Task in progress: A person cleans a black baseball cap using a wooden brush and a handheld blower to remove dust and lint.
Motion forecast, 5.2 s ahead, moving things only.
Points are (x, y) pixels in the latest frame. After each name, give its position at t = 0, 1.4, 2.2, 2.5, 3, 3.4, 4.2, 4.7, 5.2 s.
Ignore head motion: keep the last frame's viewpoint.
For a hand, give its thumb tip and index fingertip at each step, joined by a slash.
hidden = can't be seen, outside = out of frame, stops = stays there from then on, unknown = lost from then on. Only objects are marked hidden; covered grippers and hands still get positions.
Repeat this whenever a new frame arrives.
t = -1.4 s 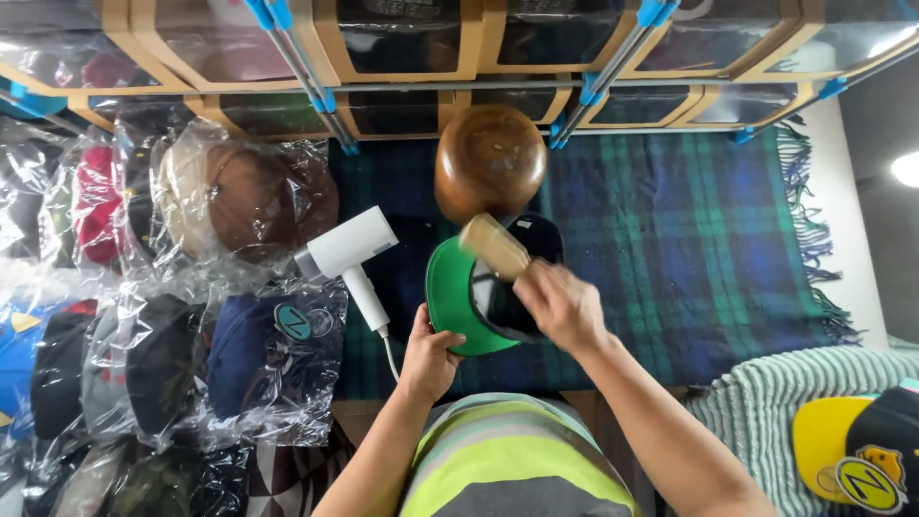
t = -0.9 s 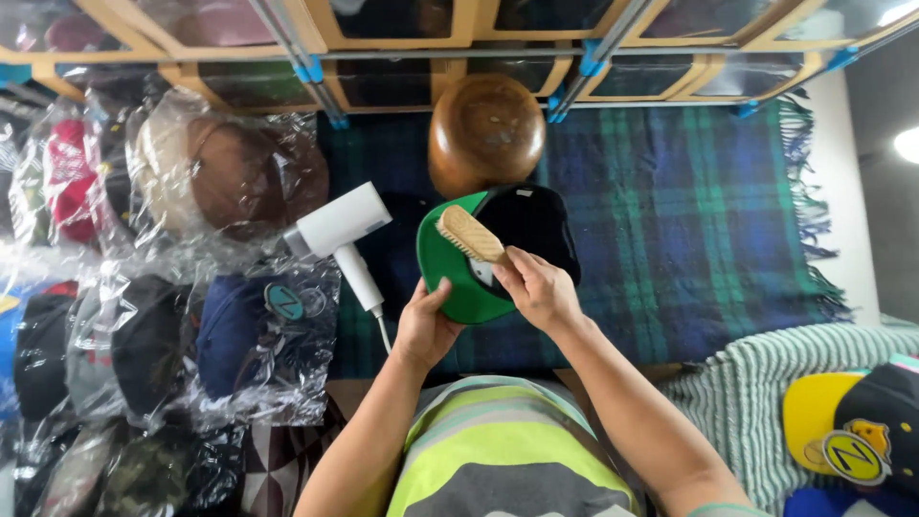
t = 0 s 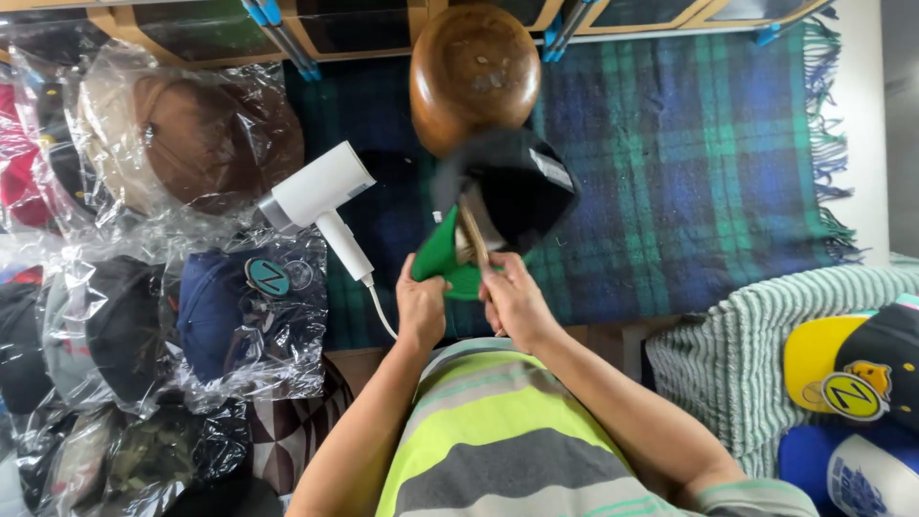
black baseball cap with white logo and green underbrim: (495, 208) (465, 232) (467, 218) (473, 145) (471, 117) (470, 113) (470, 217) stops
wooden brush: (475, 241) (587, 220) stops
left hand: (447, 291)/(438, 267) (459, 309)/(471, 304) (410, 177)/(407, 155) (408, 116)/(407, 88) (410, 47)/(418, 41) (397, 56)/(406, 53) (407, 165)/(410, 139) (425, 259)/(419, 248) (406, 235)/(376, 205)
right hand: (488, 269)/(481, 265) (559, 197)/(543, 204) (528, 182)/(527, 167) (536, 100)/(546, 83) (514, 39)/(509, 28) (537, 43)/(505, 59) (513, 137)/(495, 118) (528, 244)/(530, 229) (530, 223)/(542, 185)

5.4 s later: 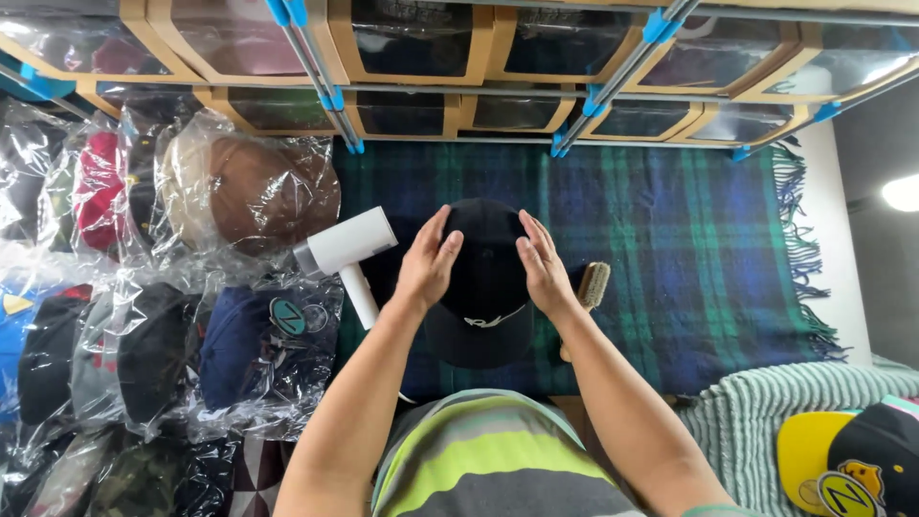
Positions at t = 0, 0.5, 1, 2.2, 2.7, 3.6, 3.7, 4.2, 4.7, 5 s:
wooden brush: (590, 293) (589, 297) (513, 270) (506, 251) (504, 244) (538, 233) (542, 226) (549, 269) (567, 278) (582, 293)
left hand: (459, 231)/(447, 206) (484, 297)/(444, 252) (488, 285)/(442, 244) (477, 273)/(443, 236) (476, 275)/(439, 240) (474, 272)/(440, 238) (475, 269)/(441, 234) (458, 214)/(454, 201) (469, 222)/(457, 203) (466, 217)/(459, 197)
right hand: (521, 242)/(522, 215) (571, 314)/(599, 313) (534, 308)/(532, 294) (532, 289)/(522, 271) (528, 279)/(524, 276) (565, 250)/(553, 234) (576, 262)/(561, 240) (561, 297)/(556, 275) (570, 309)/(581, 282) (582, 326)/(587, 312)

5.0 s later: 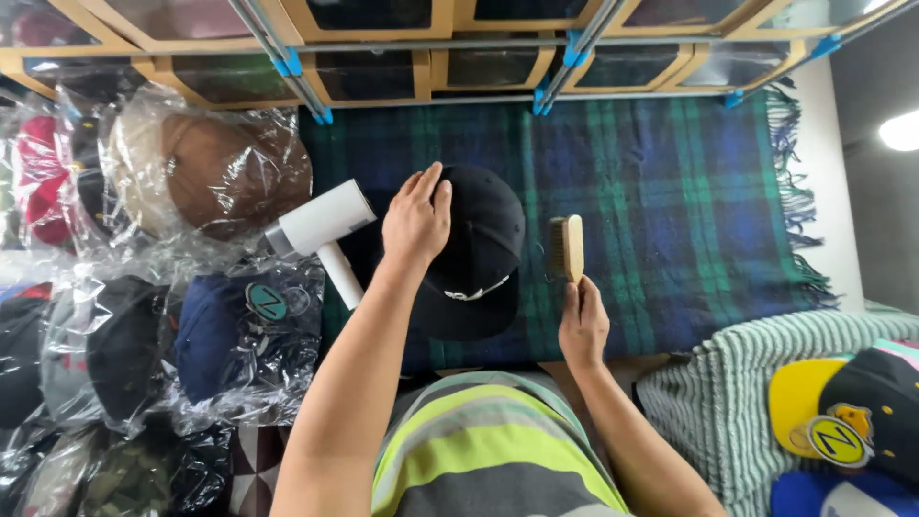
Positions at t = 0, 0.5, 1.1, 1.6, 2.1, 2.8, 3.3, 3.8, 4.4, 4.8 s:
wooden brush: (570, 258) (522, 316) (489, 244) (540, 253) (532, 264) (495, 207) (535, 252) (515, 179) (552, 214) (412, 178)
left hand: (444, 185)/(436, 164) (446, 186)/(437, 166) (446, 185)/(437, 167) (442, 185)/(433, 168) (445, 186)/(433, 170) (443, 186)/(431, 170) (441, 183)/(429, 170) (432, 220)/(413, 192) (442, 245)/(415, 209) (404, 212)/(387, 178)
right hand: (572, 292)/(577, 278) (531, 334)/(540, 314) (504, 273)/(512, 258) (547, 278)/(528, 288) (540, 277)/(541, 283) (512, 232)/(518, 243) (544, 269)/(535, 285) (531, 195)/(532, 203) (558, 255)/(554, 244) (460, 245)/(460, 228)

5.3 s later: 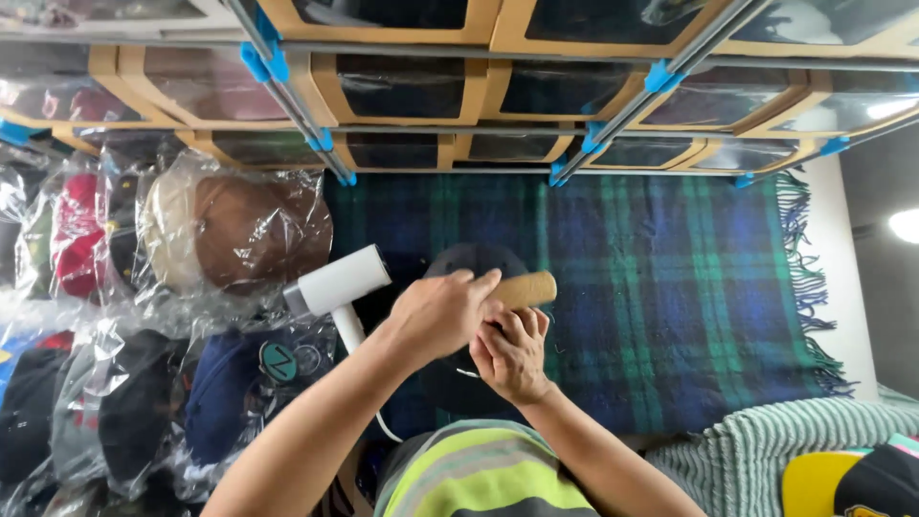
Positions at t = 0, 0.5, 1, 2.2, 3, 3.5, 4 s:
wooden brush: (514, 293) (502, 238) (479, 224) (484, 269) (405, 301) (404, 325) (404, 338)
left hand: (488, 304)/(499, 278) (478, 241)/(480, 239) (470, 225)/(463, 228) (465, 290)/(459, 264) (398, 311)/(398, 314) (398, 337)/(402, 331) (395, 351)/(394, 340)
right hand: (474, 335)/(478, 333) (476, 336)/(475, 330) (473, 333)/(470, 327) (486, 314)/(502, 286) (500, 310)/(514, 275) (497, 310)/(508, 274) (503, 297)/(515, 261)

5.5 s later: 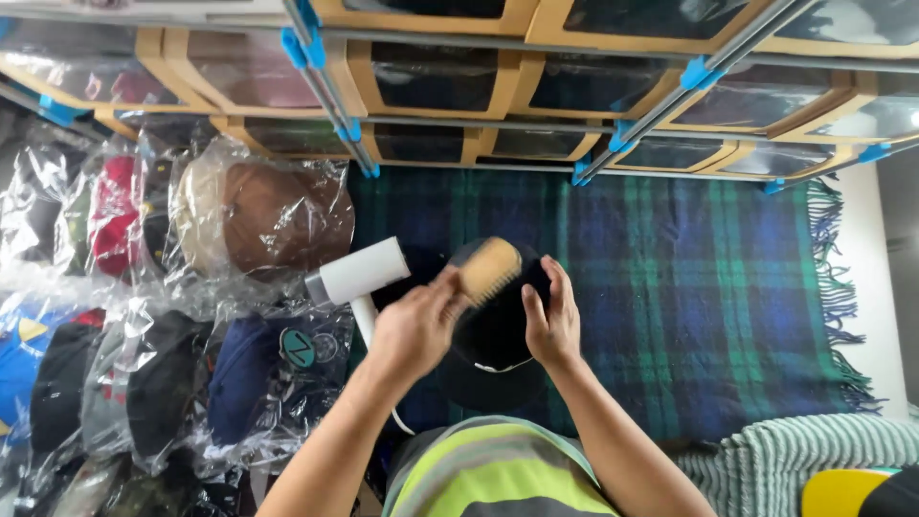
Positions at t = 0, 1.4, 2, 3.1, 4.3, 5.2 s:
wooden brush: (481, 277) (441, 241) (501, 264) (428, 321) (460, 314) (469, 235)
left hand: (468, 297)/(460, 277) (424, 254)/(420, 247) (485, 289)/(479, 265) (423, 345)/(425, 325) (450, 343)/(435, 317) (458, 228)/(449, 236)
right hand: (530, 288)/(545, 259) (521, 280)/(531, 249) (527, 273)/(526, 256) (531, 263)/(527, 244) (534, 265)/(531, 245) (544, 263)/(538, 252)

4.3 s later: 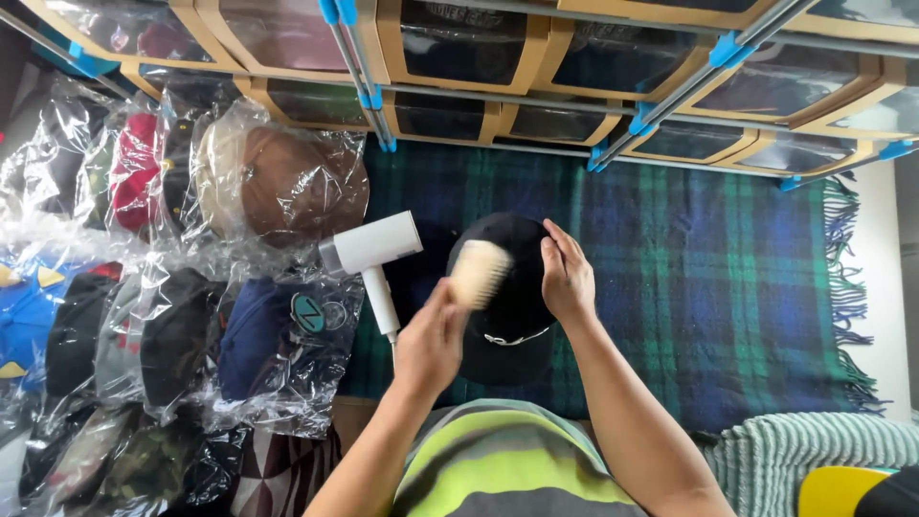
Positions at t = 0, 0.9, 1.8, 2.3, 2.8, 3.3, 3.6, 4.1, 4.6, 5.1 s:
wooden brush: (472, 281) (484, 210) (447, 324) (473, 375) (462, 363) (601, 355) (531, 364) (562, 343) (618, 314) (608, 281)
left hand: (461, 310)/(448, 283) (474, 202)/(463, 210) (446, 342)/(452, 341) (409, 337)/(448, 329) (410, 331)/(447, 341) (450, 338)/(454, 333) stops
right hand: (548, 240)/(546, 221) (558, 238)/(553, 229) (483, 369)/(489, 338) (492, 403)/(500, 379) (474, 386)/(494, 375) (615, 379)/(624, 368) (548, 377)/(558, 367) (590, 339)/(596, 339) (629, 339)/(641, 321) (613, 309)/(624, 324)

